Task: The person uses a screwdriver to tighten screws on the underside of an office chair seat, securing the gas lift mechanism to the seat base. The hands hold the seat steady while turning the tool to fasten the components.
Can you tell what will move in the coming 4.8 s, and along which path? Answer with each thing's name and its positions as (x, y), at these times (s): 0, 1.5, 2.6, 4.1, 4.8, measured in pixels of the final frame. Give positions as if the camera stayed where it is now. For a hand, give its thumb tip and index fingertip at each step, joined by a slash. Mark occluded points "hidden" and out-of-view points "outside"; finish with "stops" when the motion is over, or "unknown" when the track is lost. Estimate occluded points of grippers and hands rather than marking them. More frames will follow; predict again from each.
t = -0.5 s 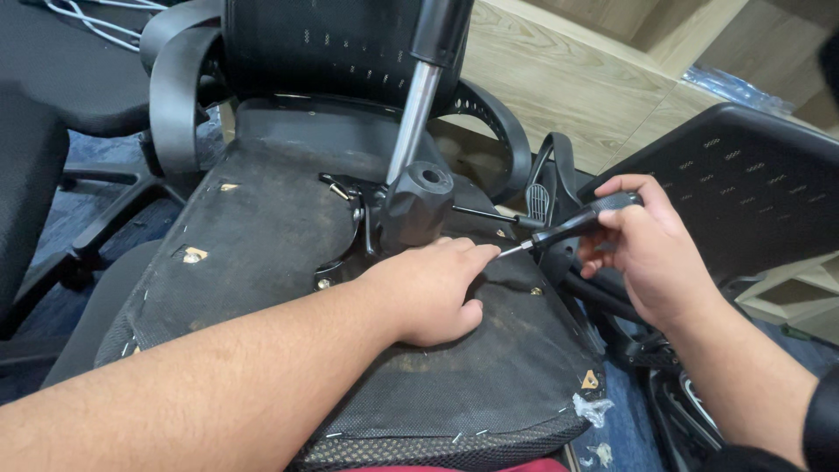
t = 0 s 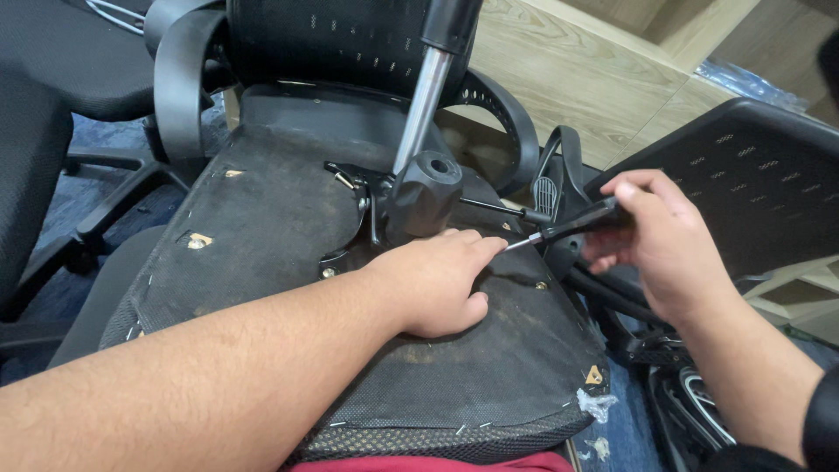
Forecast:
black-handled screwdriver: (566, 227) (569, 225) (565, 231) (561, 226) (549, 229)
left hand: (479, 301)/(497, 246) (481, 300)/(498, 243) (478, 300)/(493, 248) (476, 305)/(478, 269) (475, 312)/(469, 306)
right hand: (625, 191)/(607, 191) (612, 192)/(607, 180) (617, 183)/(592, 197) (616, 215)/(610, 192) (581, 209)/(583, 202)

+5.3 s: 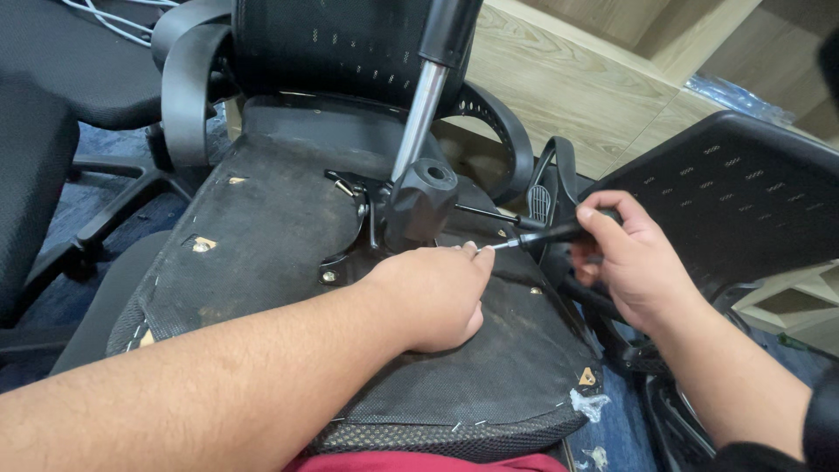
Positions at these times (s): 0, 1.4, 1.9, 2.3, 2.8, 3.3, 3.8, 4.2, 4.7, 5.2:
black-handled screwdriver: (544, 236) (542, 242) (539, 243) (534, 244) (531, 238) (521, 242) stops
smartphone: hidden hidden hidden hidden hidden hidden hidden hidden outside (245, 133)
left hand: (466, 303)/(479, 248) (467, 310)/(475, 268) (468, 307)/(473, 278) (471, 307)/(462, 289) (421, 202)/(391, 209) (124, 143)/(104, 162) (119, 164)/(106, 176) (84, 100)/(89, 113) (54, 16)/(74, 33) (257, 153)/(259, 126)
right hand: (582, 213)/(580, 211) (607, 205)/(587, 221) (583, 203)/(571, 222) (588, 203)/(565, 227) (575, 213)/(570, 218) (570, 214)/(559, 233) (581, 217)/(570, 222) (571, 223)/(571, 217) (569, 220)/(561, 226) (569, 228)/(565, 218)

